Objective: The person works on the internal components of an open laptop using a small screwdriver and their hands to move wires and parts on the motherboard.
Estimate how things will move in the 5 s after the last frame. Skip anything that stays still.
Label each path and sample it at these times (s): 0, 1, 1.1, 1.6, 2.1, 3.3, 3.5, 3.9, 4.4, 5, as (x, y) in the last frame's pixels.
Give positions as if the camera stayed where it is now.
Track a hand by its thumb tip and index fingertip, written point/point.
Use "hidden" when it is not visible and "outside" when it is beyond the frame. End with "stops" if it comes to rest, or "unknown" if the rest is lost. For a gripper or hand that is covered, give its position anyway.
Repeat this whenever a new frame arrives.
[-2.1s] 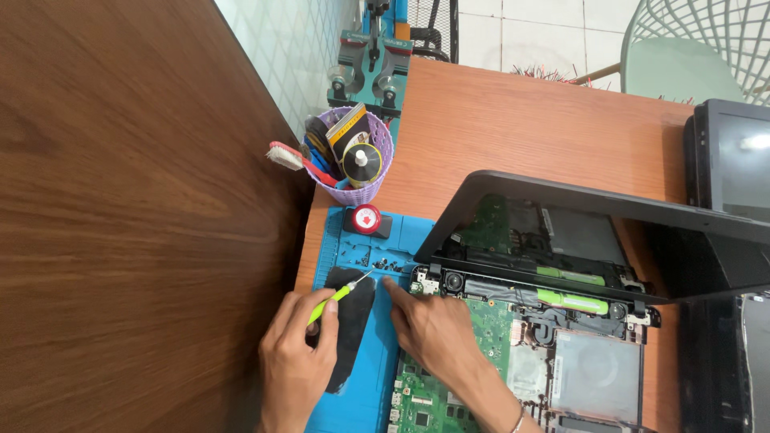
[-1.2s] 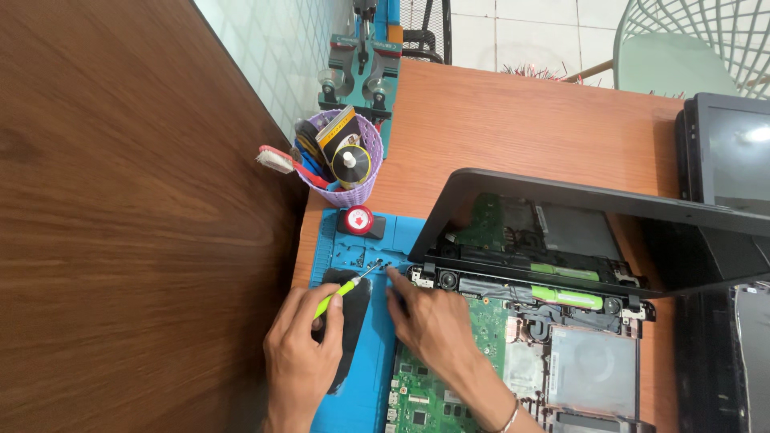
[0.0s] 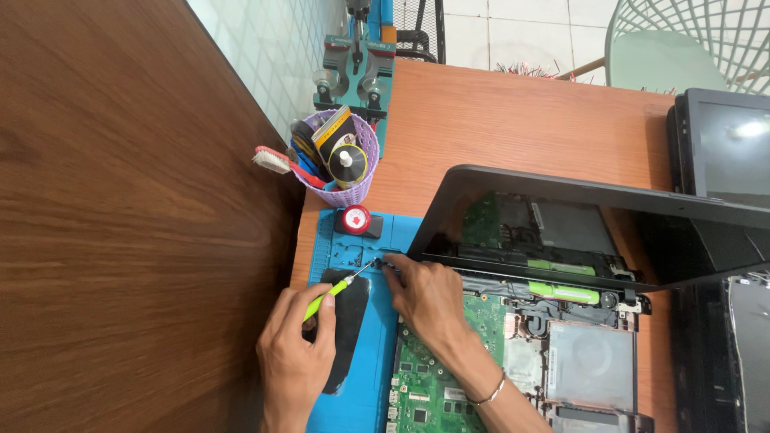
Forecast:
small lime-green screwdriver: (334, 290) (335, 290) (335, 290) (339, 297) (342, 299) (354, 333) (342, 324) (338, 306) (332, 303) (333, 299)
left hand: (330, 298)/(325, 286) (333, 297)/(329, 286) (331, 298)/(328, 286) (334, 306)/(330, 293) (337, 307)/(333, 295) (350, 340)/(348, 328) (339, 329)/(333, 318) (333, 311)/(329, 301) (328, 309)/(323, 298) (331, 303)/(329, 293)
right hand: (388, 270)/(388, 257) (389, 273)/(389, 259) (387, 275)/(387, 259) (377, 276)/(383, 264) (382, 277)/(387, 265) (409, 306)/(411, 297) (404, 293)/(404, 285) (390, 277)/(392, 270) (390, 283)/(406, 264) (399, 283)/(412, 265)

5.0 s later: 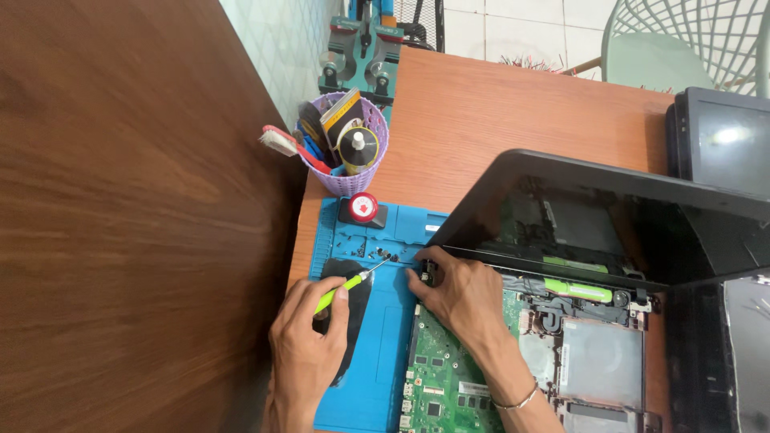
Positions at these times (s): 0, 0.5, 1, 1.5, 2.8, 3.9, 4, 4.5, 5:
small lime-green screwdriver: (345, 286) (350, 273) (350, 270) (347, 271) (343, 277) (364, 260) (365, 261) (364, 266) (367, 283)
left hand: (343, 290)/(341, 280) (347, 278)/(345, 266) (346, 277)/(342, 265) (345, 276)/(338, 268) (350, 280)/(332, 272) (368, 259)/(355, 257) (369, 259)/(355, 257) (359, 260)/(351, 260) (361, 277)/(353, 276)
right hand: (409, 273)/(422, 255) (418, 274)/(429, 260) (423, 275)/(430, 258) (419, 285)/(410, 253) (420, 283)/(414, 249) (421, 286)/(416, 254) (421, 288)/(416, 256) (418, 275)/(423, 252) (427, 282)/(426, 270)

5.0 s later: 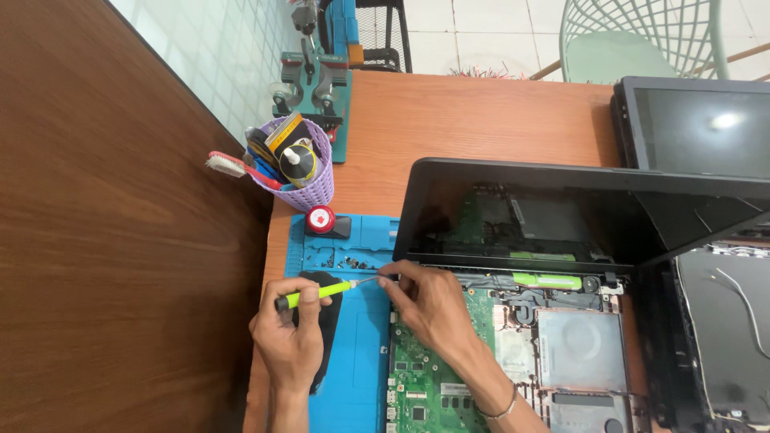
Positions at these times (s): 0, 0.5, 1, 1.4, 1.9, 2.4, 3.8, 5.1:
small lime-green screwdriver: (324, 291) (342, 319) (359, 316) (374, 297) (392, 287) (417, 293) (396, 303) (501, 321)
left hand: (316, 286)/(311, 287) (328, 311)/(329, 313) (350, 311)/(345, 312) (384, 292)/(367, 294) (410, 282)/(391, 283) (419, 299)/(414, 290) (398, 311)/(386, 305) (497, 322)/(488, 312)
right hand: (383, 283)/(384, 272) (412, 309)/(409, 299) (423, 309)/(419, 301) (431, 308)/(433, 275) (433, 312)/(436, 279) (433, 311)/(437, 277) (440, 311)/(440, 287) (568, 337)/(563, 335)

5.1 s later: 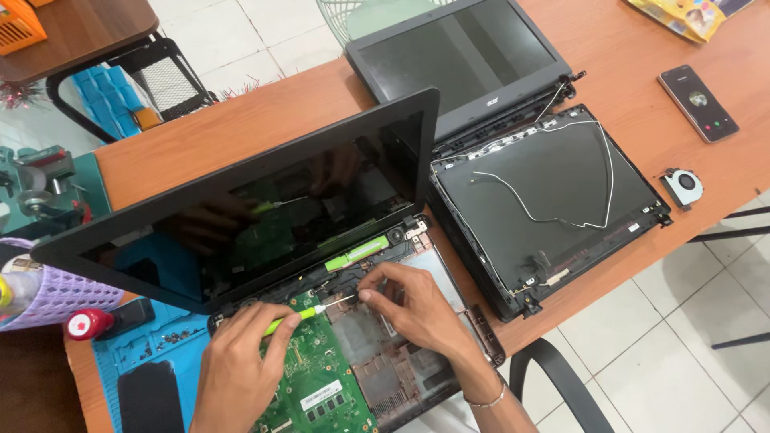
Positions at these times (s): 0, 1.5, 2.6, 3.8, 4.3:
small lime-green screwdriver: (300, 316) (242, 344) (105, 420) (96, 412) (98, 411)
left hand: (293, 321)/(285, 315) (239, 348)/(229, 344) (98, 428)/(98, 428) (101, 399)/(91, 408) (103, 399)/(96, 406)
right hand: (361, 294)/(364, 293) (300, 317)/(303, 313) (191, 345)/(203, 342) (204, 339)/(182, 323) (205, 351)/(174, 335)

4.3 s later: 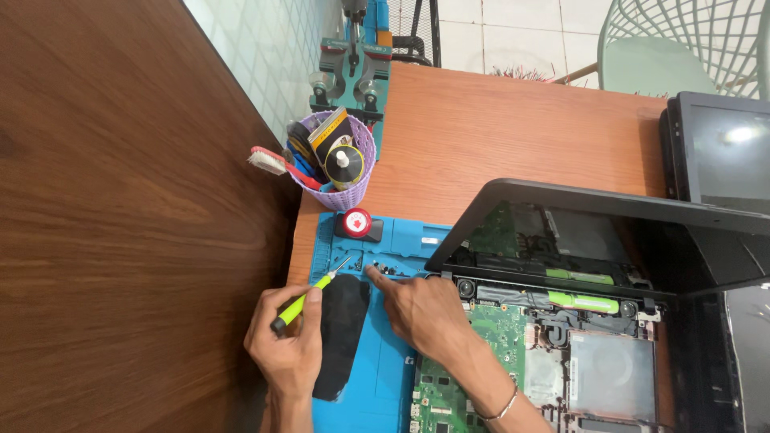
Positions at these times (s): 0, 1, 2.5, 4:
small lime-green screwdriver: (307, 296) (332, 282) (342, 287) (415, 314)
left hand: (316, 290)/(305, 289) (343, 282)/(328, 276) (349, 284)/(337, 280) (430, 312)/(418, 311)
right hand: (392, 301)/(373, 266) (389, 291)/(381, 271) (386, 283)/(389, 273) (462, 333)/(463, 301)

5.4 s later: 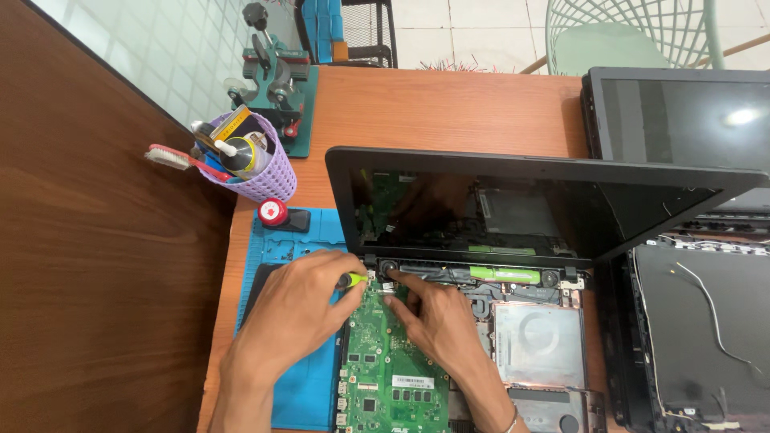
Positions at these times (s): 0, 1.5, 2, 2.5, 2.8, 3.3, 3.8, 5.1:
small lime-green screwdriver: (355, 279) (248, 294) (219, 289) (231, 284) (230, 287) (235, 296) (244, 306) (309, 292)
left hand: (362, 286)/(357, 275) (258, 295)/(257, 280) (227, 282)/(221, 275) (239, 278)/(236, 273) (235, 280)/(235, 276) (235, 287)/(242, 288) (247, 299)/(252, 296) (321, 287)/(315, 286)
right hand: (389, 301)/(393, 272) (314, 291)/(309, 258) (309, 291)/(306, 257) (304, 285)/(295, 253) (299, 283)/(293, 253) (297, 284)/(302, 273) (305, 295)/(312, 286) (367, 304)/(373, 277)

